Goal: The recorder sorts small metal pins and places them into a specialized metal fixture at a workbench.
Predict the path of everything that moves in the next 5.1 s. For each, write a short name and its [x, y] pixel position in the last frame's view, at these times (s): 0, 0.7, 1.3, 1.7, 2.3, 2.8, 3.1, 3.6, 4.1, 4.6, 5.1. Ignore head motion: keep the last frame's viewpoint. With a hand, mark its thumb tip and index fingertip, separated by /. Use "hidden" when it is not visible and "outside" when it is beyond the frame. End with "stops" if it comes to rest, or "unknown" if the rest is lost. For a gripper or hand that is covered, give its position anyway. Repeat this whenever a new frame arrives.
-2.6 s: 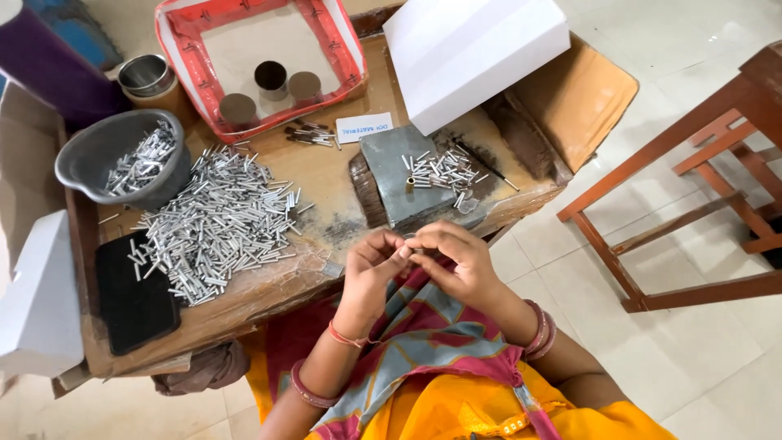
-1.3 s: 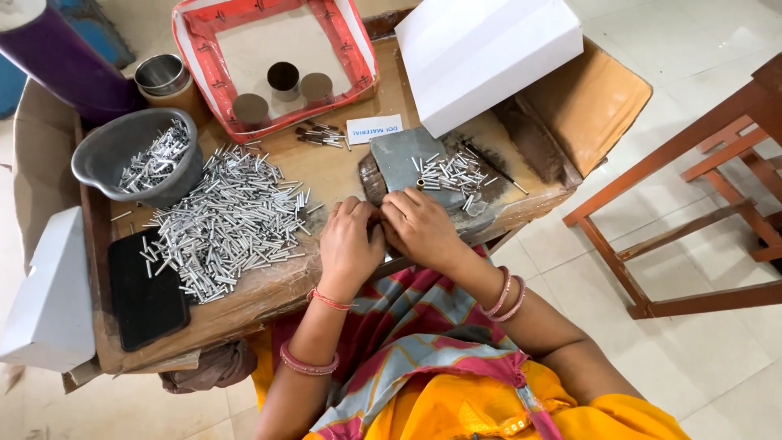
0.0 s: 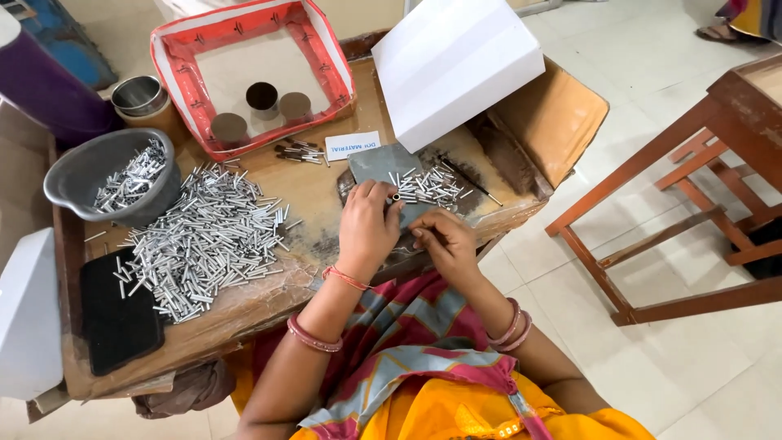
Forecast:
left hand: [396, 204]/[387, 186] [395, 220]/[388, 210] [393, 220]/[388, 209] [394, 220]/[387, 206] [398, 226]/[392, 228] [313, 223]/[309, 211] [308, 231]/[309, 223] [399, 244]/[405, 234] [409, 245]/[411, 238] [401, 262]/[407, 248] [408, 255]/[400, 250]
right hand: [420, 227]/[416, 225] [400, 205]/[398, 201] [404, 219]/[392, 195] [397, 202]/[399, 200] [416, 224]/[414, 217] [404, 249]/[403, 245] [413, 243]/[413, 243] [411, 245]/[406, 245] [415, 242]/[410, 243] [413, 266]/[407, 261] [430, 247]/[427, 243]

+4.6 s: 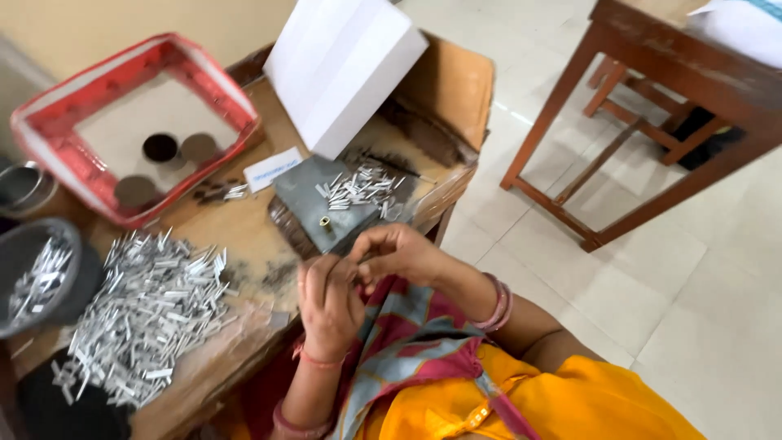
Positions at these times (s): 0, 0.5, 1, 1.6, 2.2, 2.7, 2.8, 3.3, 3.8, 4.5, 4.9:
small metal pin: [355, 258] [359, 257] [357, 259] [358, 263] [362, 263] [368, 255] [363, 259] [346, 268] [339, 269] stops
left hand: [345, 277]/[346, 261] [354, 266]/[344, 263] [351, 265]/[342, 263] [353, 269]/[345, 267] [356, 271]/[353, 272] [362, 260]/[357, 261] [357, 264]/[352, 267] [339, 276]/[331, 281] [338, 267]/[335, 282] [327, 270]/[331, 282] [340, 279]/[337, 279]
right hand: [362, 275]/[355, 271] [374, 251]/[369, 248] [368, 258]/[362, 255] [366, 260]/[355, 252] [376, 265]/[377, 258] [382, 268]/[381, 262] [375, 274]/[374, 267] [354, 265]/[349, 259] [348, 262]/[338, 258] [341, 270]/[333, 264] [339, 272]/[332, 266]

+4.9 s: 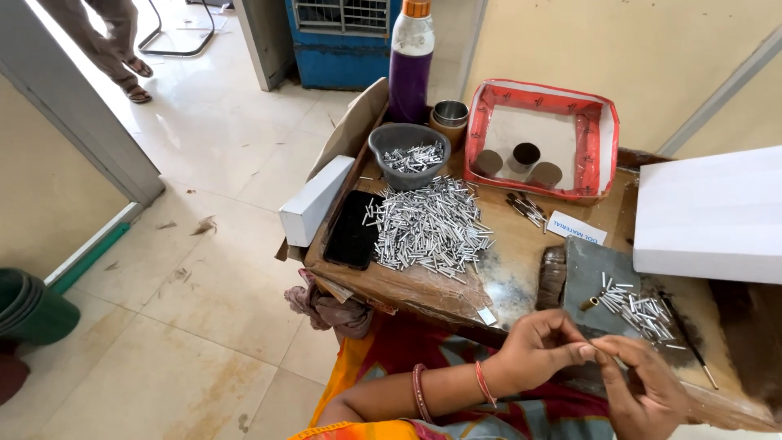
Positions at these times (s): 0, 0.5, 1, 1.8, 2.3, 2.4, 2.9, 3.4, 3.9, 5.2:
small metal pin: [594, 348] [579, 341] hidden hidden hidden hidden hidden hidden hidden hidden
left hand: [587, 353]/[580, 350] [577, 348]/[569, 349] [552, 316]/[555, 275] [533, 306]/[550, 290] [546, 316]/[547, 310] [552, 317]/[553, 310] [649, 381]/[659, 367] [629, 370]/[652, 360] [572, 294]/[590, 286] [593, 316]/[599, 304]
right hand: [598, 350]/[600, 341] [611, 349]/[615, 339] [590, 314]/[593, 302] [554, 306]/[561, 303] [568, 316]/[575, 308] [589, 322]/[593, 316] [719, 360]/[721, 355] [699, 359]/[699, 351] [676, 350]/[675, 346] [610, 346]/[610, 342]

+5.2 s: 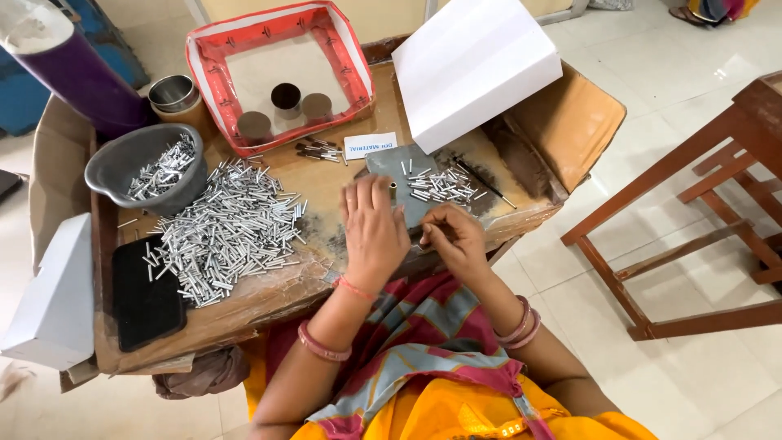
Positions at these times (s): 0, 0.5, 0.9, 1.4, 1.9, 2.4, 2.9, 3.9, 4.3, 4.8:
small brass tube fixture: [392, 189] [404, 210] stops
dark desk drawer: hidden hidden hidden hidden [478, 258] [516, 267] stops
red zip purse: hidden hidden hidden hidden hidden [479, 258] [468, 272] [436, 296] [432, 308] [412, 280]
left hand: [401, 212]/[400, 200] [404, 222]/[398, 212] [402, 224]/[397, 208] [405, 228]/[395, 212] [398, 215]/[394, 205] [403, 230]/[403, 222] [457, 339]/[461, 301] [436, 285]/[441, 271] [434, 277]/[444, 284] [381, 238]/[392, 239]
right hand: [428, 227]/[425, 225] [413, 199]/[412, 197] [407, 219]/[402, 202] [459, 270]/[457, 263] [459, 302]/[463, 271] [494, 318]/[488, 302] [489, 291]/[495, 288] [488, 297]/[490, 282] [470, 293]/[467, 278] [457, 343]/[464, 334]

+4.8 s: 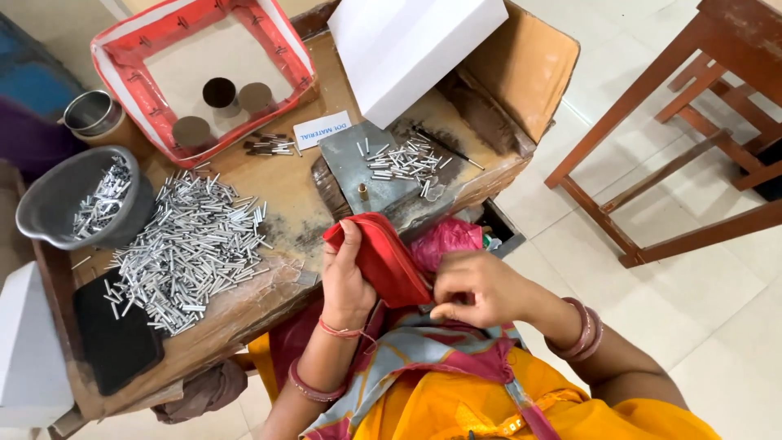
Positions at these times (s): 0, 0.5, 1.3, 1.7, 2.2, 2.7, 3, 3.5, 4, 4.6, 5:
red zip purse: [382, 259] [404, 253] [400, 255] [412, 274] [426, 284] [429, 302] [420, 285] [414, 294] [414, 292] [402, 283] [423, 310]
folded banknotes: hidden hidden [389, 256] [404, 262] [418, 275] [426, 275] [415, 262] [414, 292] [412, 284] [427, 313] [456, 262]
left hand: [341, 222]/[353, 221] [425, 275]/[409, 217] [411, 273]/[402, 227] [414, 288]/[427, 251] [419, 300]/[431, 259] [420, 285]/[436, 261] [401, 271]/[410, 243] [392, 260]/[412, 247] [394, 264]/[422, 263] [399, 273]/[414, 269] [425, 284]/[445, 277]
right hand: [439, 313]/[444, 303] [426, 280]/[435, 272] [428, 281]/[423, 249] [423, 268]/[414, 239] [431, 273]/[430, 252] [452, 286]/[434, 276] [433, 265]/[431, 256] [432, 300]/[430, 294] [435, 304]/[427, 292] [441, 334]/[440, 326] [464, 262]/[463, 251]

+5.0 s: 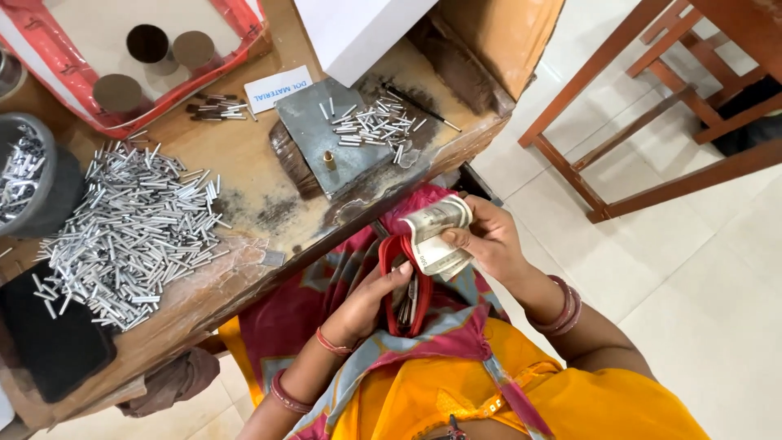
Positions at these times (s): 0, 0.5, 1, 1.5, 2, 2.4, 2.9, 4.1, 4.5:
dark desk drawer: [451, 205] [451, 205] [451, 205] [451, 205] [451, 205] [451, 205] [451, 205] [456, 198] [436, 199]
red zip purse: [404, 286] [388, 270] [382, 257] [363, 234] [381, 243] [367, 248] [427, 243] [430, 201] [422, 201]
folded banknotes: [439, 236] [416, 225] [443, 240] [424, 279] [392, 247] [409, 264] [457, 256] [482, 218] [466, 207]
left hand: [406, 260]/[427, 250] [376, 237]/[391, 230] [400, 274]/[401, 241] [393, 254]/[372, 214] [363, 242]/[371, 220] [370, 245]/[370, 217] [448, 251]/[431, 201] [458, 255]/[451, 219] [454, 257]/[436, 205]
right hand: [448, 235]/[446, 224] [433, 259]/[433, 251] [436, 260]/[460, 249] [424, 275]/[408, 260] [405, 259]/[415, 253] [420, 285]/[410, 260] [450, 260]/[448, 246] [481, 222]/[471, 206] [464, 206]/[451, 193]

